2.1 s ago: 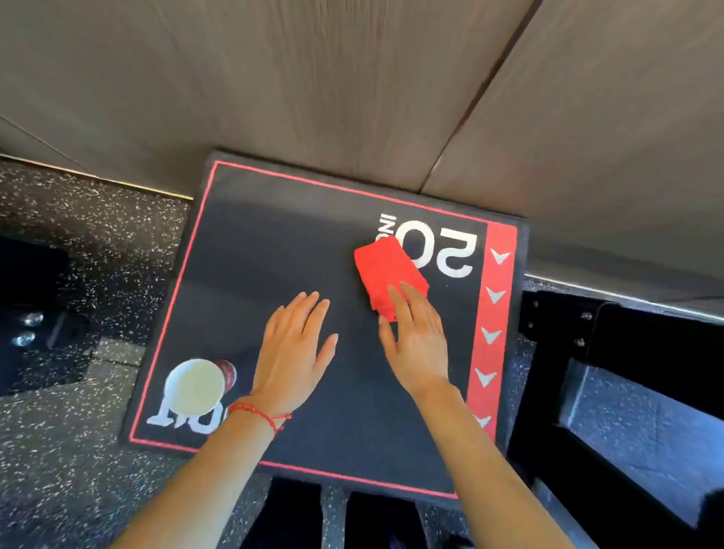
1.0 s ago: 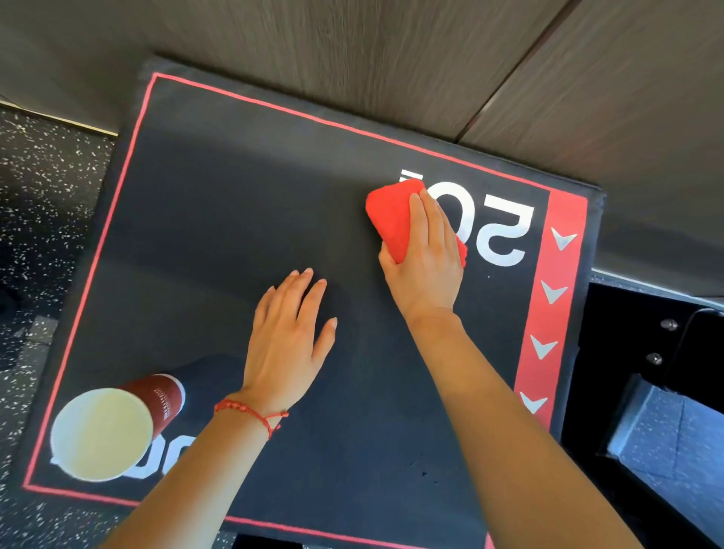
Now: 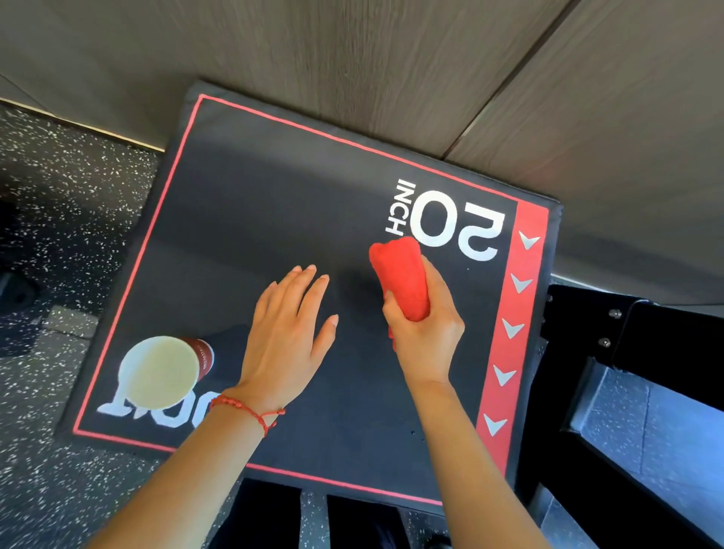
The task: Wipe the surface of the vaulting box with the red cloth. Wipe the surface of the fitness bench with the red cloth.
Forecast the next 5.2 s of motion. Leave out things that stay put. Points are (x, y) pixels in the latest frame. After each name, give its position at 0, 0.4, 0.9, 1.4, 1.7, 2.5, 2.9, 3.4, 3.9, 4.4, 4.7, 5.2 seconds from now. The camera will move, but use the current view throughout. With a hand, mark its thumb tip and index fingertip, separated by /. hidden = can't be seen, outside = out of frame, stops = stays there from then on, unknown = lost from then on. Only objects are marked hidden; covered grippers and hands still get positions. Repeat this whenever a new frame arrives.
red cloth: (402, 281) (411, 356) (370, 460) outside outside outside hidden hidden hidden hidden outside outside
left hand: (331, 314)/(318, 284) (338, 394)/(316, 355) (291, 536)/(265, 483) outside outside outside unknown
right hand: (388, 291)/(420, 255) (397, 371)/(426, 320) (361, 475)/(383, 414) outside outside outside unknown

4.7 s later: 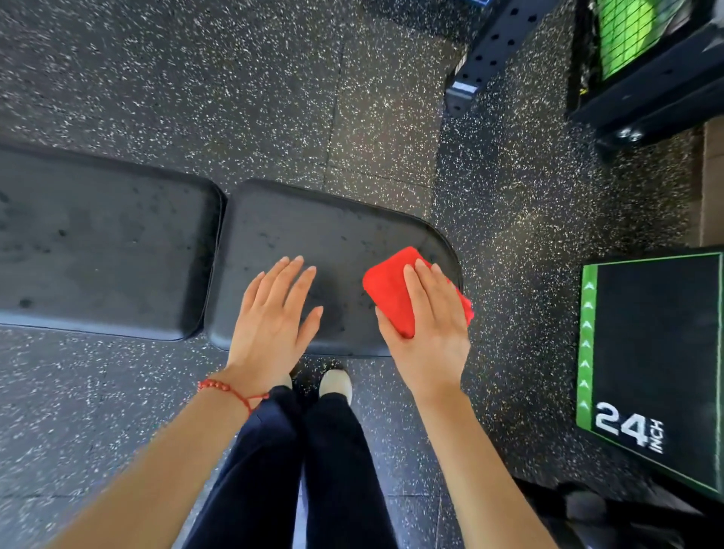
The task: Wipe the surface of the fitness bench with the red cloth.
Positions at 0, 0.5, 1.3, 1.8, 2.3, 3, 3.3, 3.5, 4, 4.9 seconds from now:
red cloth: (411, 293) (399, 282) (376, 307) (362, 230) (342, 301) (314, 248) (285, 322) (275, 293) (245, 263) (234, 233)
left hand: (317, 305)/(305, 277) (301, 300)/(288, 276) (286, 313)/(274, 287) (280, 317)/(269, 286) (278, 318)/(269, 288) (260, 318)/(248, 288) (204, 316)/(194, 288) (196, 324)/(180, 296) (191, 323)/(183, 295) (188, 324)/(183, 298)
right hand: (386, 303)/(413, 270) (381, 286)/(402, 262) (352, 315)/(368, 288) (340, 241)/(357, 214) (322, 309)/(334, 282) (294, 262)/(305, 233) (266, 332)/(274, 305) (255, 302)/(266, 277) (226, 278)/(236, 250) (224, 261)/(225, 221)

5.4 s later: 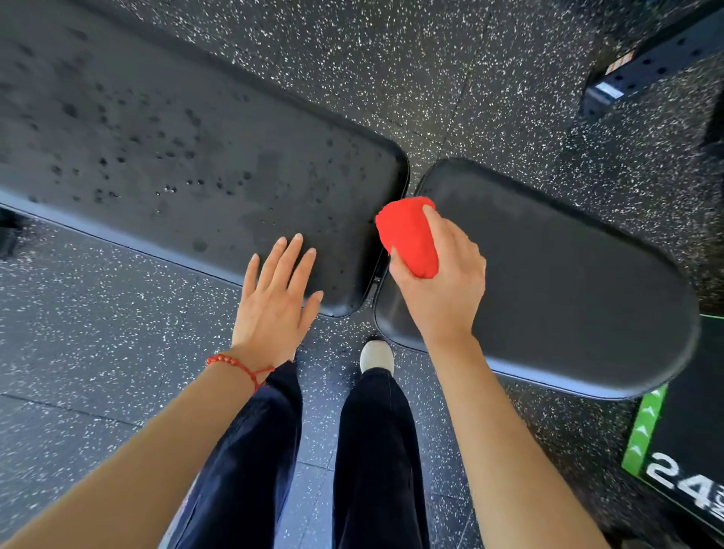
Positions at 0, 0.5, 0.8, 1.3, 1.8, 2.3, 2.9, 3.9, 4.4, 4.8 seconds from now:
red cloth: (412, 237) (357, 205) (346, 225) (345, 196) (331, 190) (313, 193) (259, 232) (226, 222) (218, 122) (207, 122)
left hand: (318, 290)/(306, 256) (275, 253)/(264, 218) (273, 252)/(264, 217) (268, 250)/(261, 217) (232, 242)/(232, 205) (226, 240)/(225, 206) (168, 224)/(167, 185) (156, 216)/(156, 178) (110, 198)/(106, 158) (104, 195)/(103, 158)
right hand: (395, 252)/(423, 213) (335, 218)/(354, 187) (320, 228)/(345, 205) (319, 191)/(350, 177) (308, 192)/(339, 173) (289, 187)/(321, 175) (232, 230)/(265, 210) (196, 222)/(228, 203) (189, 120)/(227, 107) (178, 123)/(216, 106)

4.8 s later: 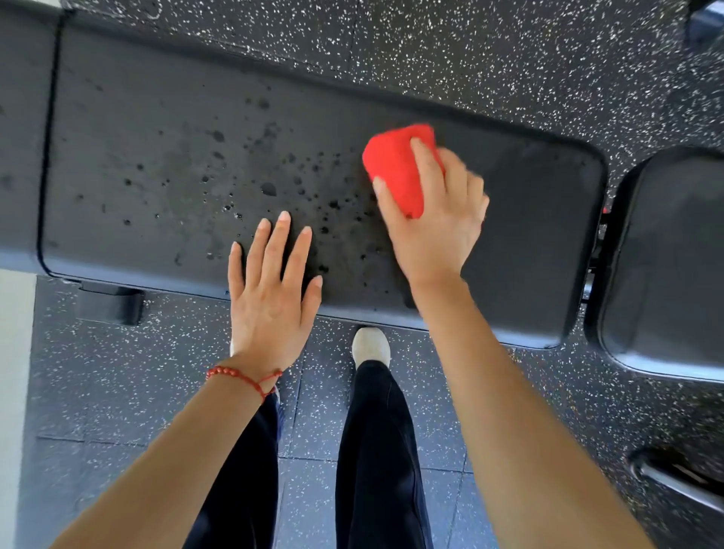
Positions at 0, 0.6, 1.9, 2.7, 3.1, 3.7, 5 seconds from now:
red cloth: (408, 171) (366, 208) (265, 148) (195, 90) (176, 198) (118, 100) (54, 136)
left hand: (314, 270)/(299, 229) (263, 271)/(249, 227) (205, 263)/(189, 220) (142, 250)/(128, 203) (125, 245)/(104, 198) (76, 225)/(47, 183) outside
right hand: (381, 179)/(413, 151) (341, 215)/(367, 183) (236, 163)/(264, 124) (160, 101)/(193, 59) (147, 215)/(170, 178) (85, 117)/(110, 74) (18, 144)/(55, 112)

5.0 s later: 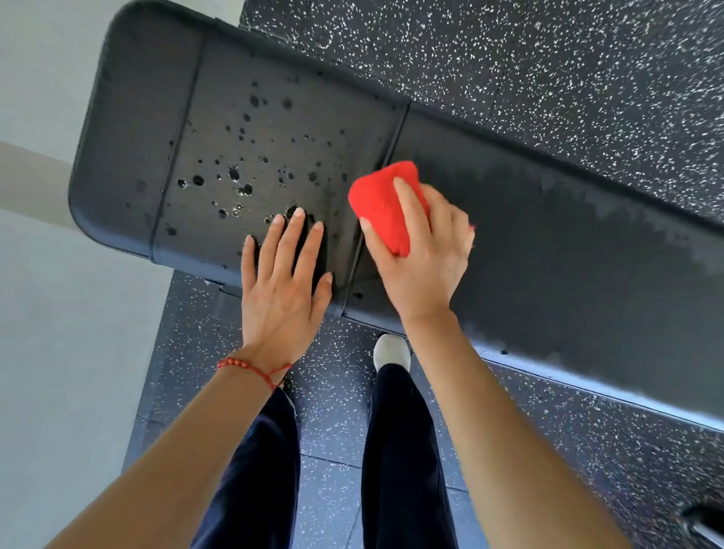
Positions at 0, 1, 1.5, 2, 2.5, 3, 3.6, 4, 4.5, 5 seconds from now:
red cloth: (397, 208) (310, 185) (268, 209) (262, 107) (221, 216) (208, 97) (158, 226) (182, 199) (187, 265) (260, 297)
left hand: (324, 268)/(311, 224) (246, 252)/(234, 207) (179, 235)/(163, 188) (175, 231)/(162, 187) (137, 185)/(138, 139) (121, 192)/(142, 153) (115, 147)/(143, 108) (136, 150)/(170, 120) (142, 176)/(190, 150) (244, 236)/(292, 225)
right hand: (370, 213)/(397, 187) (284, 196)/(309, 162) (240, 213)/(264, 184) (228, 111)/(258, 76) (188, 220)/(209, 187) (172, 98)/(213, 75) (131, 221)/(166, 202) (159, 177)/(203, 178) (193, 253)/(236, 291) (276, 299)/(296, 331)

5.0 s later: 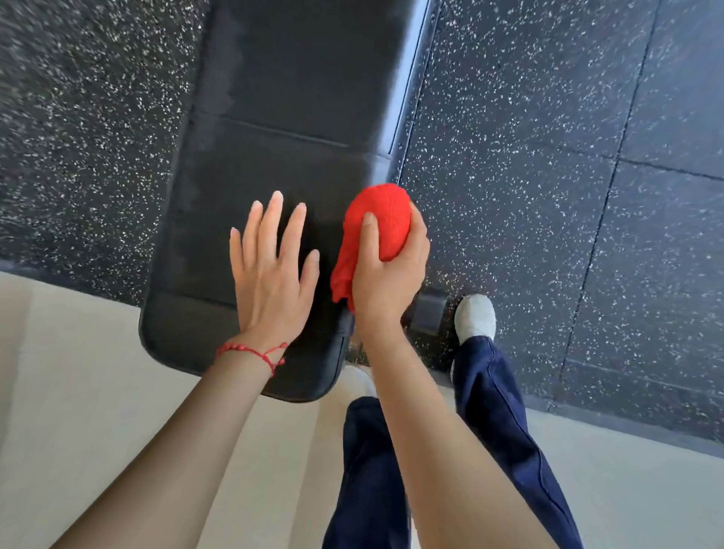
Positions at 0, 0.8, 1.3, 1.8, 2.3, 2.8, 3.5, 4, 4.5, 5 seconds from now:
red cloth: (371, 235) (387, 181) (397, 153) (424, 28) (417, 56) (423, 14) outside outside outside outside
left hand: (311, 249)/(299, 208) (325, 182)/(313, 141) (330, 161)/(315, 125) (346, 86)/(330, 48) (347, 88)/(331, 49) (346, 86)/(331, 51) outside outside outside outside
right hand: (368, 214)/(406, 201) (378, 163)/(416, 145) (389, 133)/(425, 114) outside (405, 31)/(442, 10) outside outside outside outside outside

